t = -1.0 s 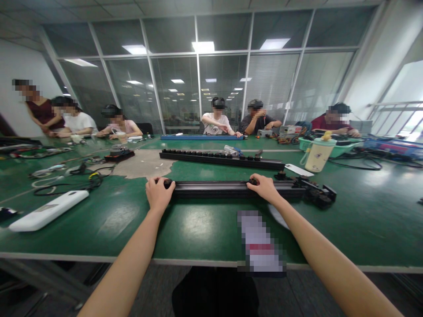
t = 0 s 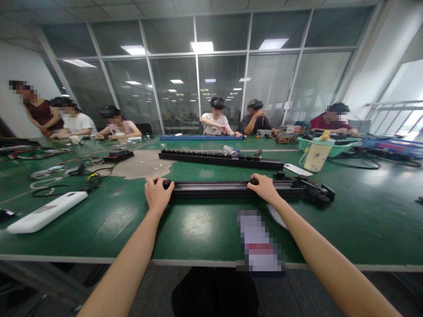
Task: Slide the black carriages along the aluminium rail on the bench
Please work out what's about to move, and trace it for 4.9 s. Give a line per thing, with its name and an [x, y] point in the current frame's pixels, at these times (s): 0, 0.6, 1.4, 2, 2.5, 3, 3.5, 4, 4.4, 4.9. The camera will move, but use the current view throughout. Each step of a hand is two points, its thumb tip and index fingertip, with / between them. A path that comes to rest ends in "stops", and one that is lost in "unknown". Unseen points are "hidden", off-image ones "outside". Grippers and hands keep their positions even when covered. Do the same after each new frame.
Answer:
right hand: [249, 184]/[250, 183] [249, 184]/[251, 182] [251, 183]/[253, 183] [251, 184]/[254, 183] [252, 183]/[257, 182] stops

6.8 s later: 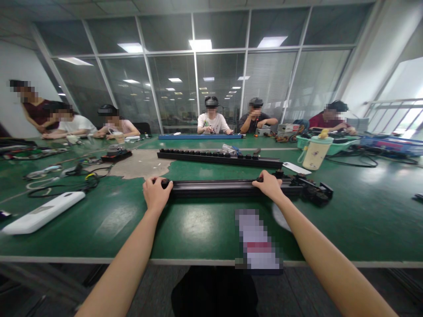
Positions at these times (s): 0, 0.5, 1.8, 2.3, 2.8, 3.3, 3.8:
black rail carriage: [260, 180] [260, 180] [262, 179] [265, 180] [267, 179] stops
right hand: [255, 182]/[260, 180] [256, 182]/[260, 181] [258, 181]/[261, 181] [261, 180]/[266, 180] [261, 181]/[267, 179] stops

